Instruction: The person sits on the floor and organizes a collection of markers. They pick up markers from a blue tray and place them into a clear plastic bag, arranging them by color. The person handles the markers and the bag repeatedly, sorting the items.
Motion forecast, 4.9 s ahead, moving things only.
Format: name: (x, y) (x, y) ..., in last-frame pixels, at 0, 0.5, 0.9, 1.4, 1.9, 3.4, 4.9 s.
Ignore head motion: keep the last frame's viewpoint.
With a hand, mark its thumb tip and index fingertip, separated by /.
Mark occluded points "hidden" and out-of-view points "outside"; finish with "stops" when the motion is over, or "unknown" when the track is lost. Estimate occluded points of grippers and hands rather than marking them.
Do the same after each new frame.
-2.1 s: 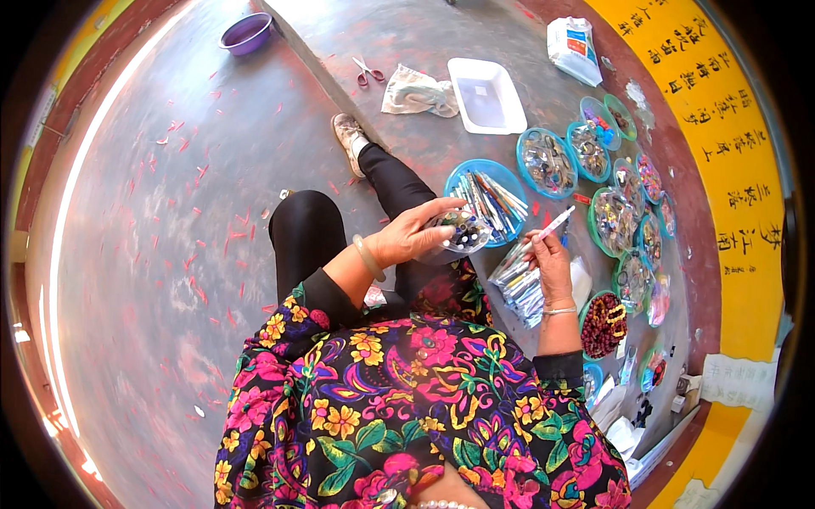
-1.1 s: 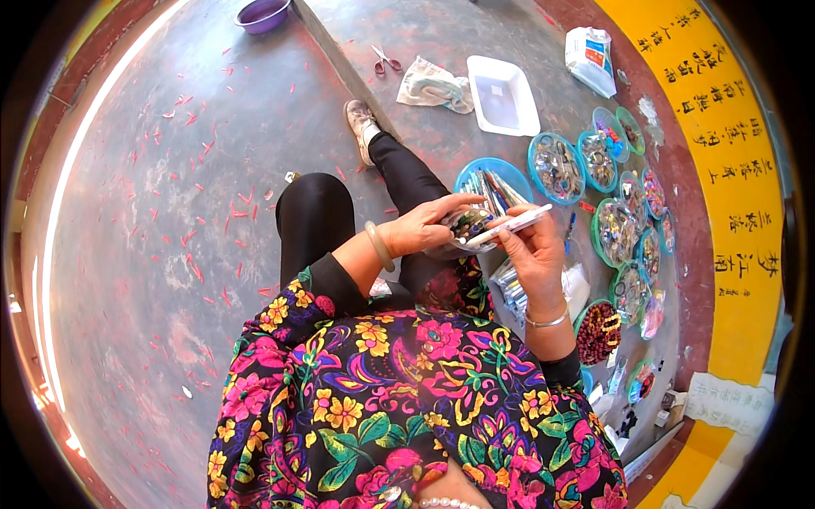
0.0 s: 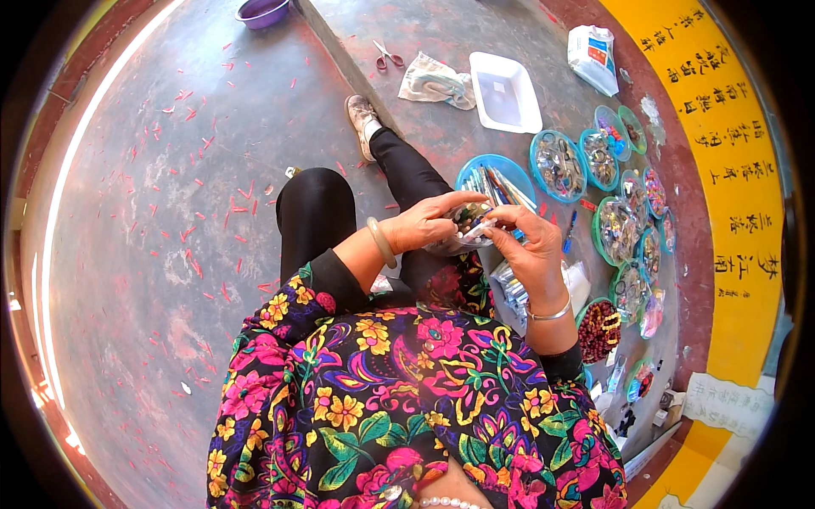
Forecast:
clear plastic bag full of markers: (463, 227) (459, 227) (458, 227) (461, 227) (490, 220) (552, 356) (552, 341)
left hand: (448, 231)/(483, 203) (450, 225)/(483, 198) (455, 219)/(483, 198) (455, 213)/(480, 194) (460, 242)/(466, 184) (445, 229)/(451, 225) (446, 242)/(448, 237)
right hand: (488, 230)/(490, 216) (482, 231)/(481, 220) (477, 241)/(474, 230) (474, 248)/(473, 231) (481, 237)/(500, 206) (535, 348)/(537, 345) (563, 315)/(561, 312)

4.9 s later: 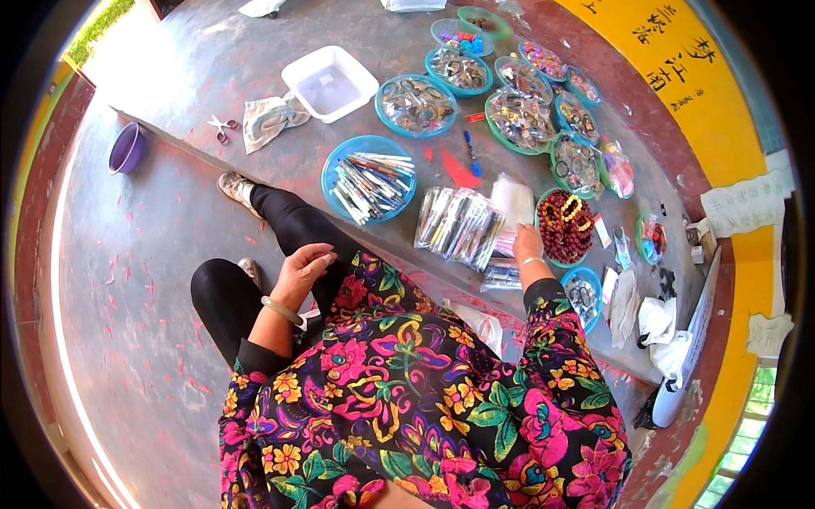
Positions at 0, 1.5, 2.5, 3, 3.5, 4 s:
clear zip plastic bag: (512, 210) (331, 218) (266, 240) (266, 252) (276, 245) (281, 242)
left hand: (327, 255)/(331, 248) (289, 249)/(294, 238) (257, 250)/(270, 240) (279, 256)/(255, 234) (284, 262)/(284, 258) (273, 269)/(272, 251)
right hand: (519, 233)/(517, 230) (329, 203)/(336, 210) (282, 248)/(281, 245) (280, 250)/(279, 247) (291, 256)/(282, 250) (309, 244)/(294, 240)

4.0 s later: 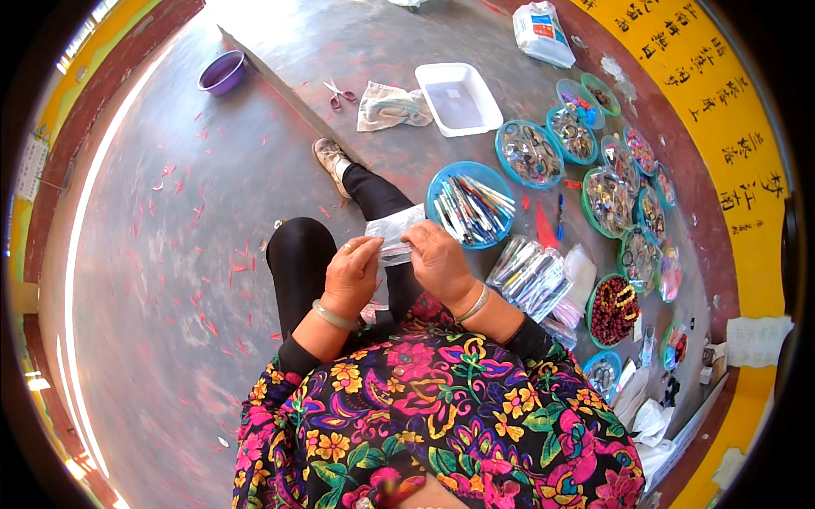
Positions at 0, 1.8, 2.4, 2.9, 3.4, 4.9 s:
clear zip plastic bag: (396, 234) (408, 192) (410, 193) (417, 198) (408, 202) (424, 196)
white marker: hidden (492, 240) (442, 267) (423, 201) (411, 213) hidden
left hand: (370, 255)/(379, 238) (388, 194)/(390, 189) (389, 197)/(391, 192) (396, 199)/(398, 196) (402, 197)/(403, 192) (402, 198)/(413, 188)
right hand: (418, 247)/(407, 237) (511, 202)/(508, 194) (446, 275)/(429, 267) (422, 206)/(426, 192) (417, 211)/(409, 190) (450, 187)/(451, 175)

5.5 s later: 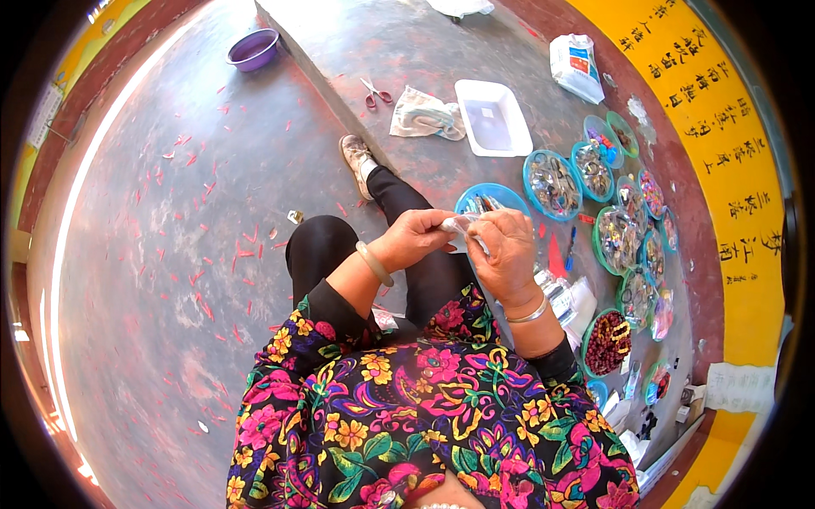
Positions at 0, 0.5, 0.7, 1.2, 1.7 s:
clear zip plastic bag: (460, 230) (457, 223) (466, 227) (460, 225) (455, 214)
left hand: (453, 233)/(466, 222) (453, 240)/(464, 218) (448, 238)/(460, 219) (433, 225)/(446, 212) (431, 214)/(441, 203)
right hand: (472, 237)/(471, 223) (462, 246)/(461, 235) (464, 248)/(461, 228) (505, 246)/(504, 244) (481, 236)/(485, 237)

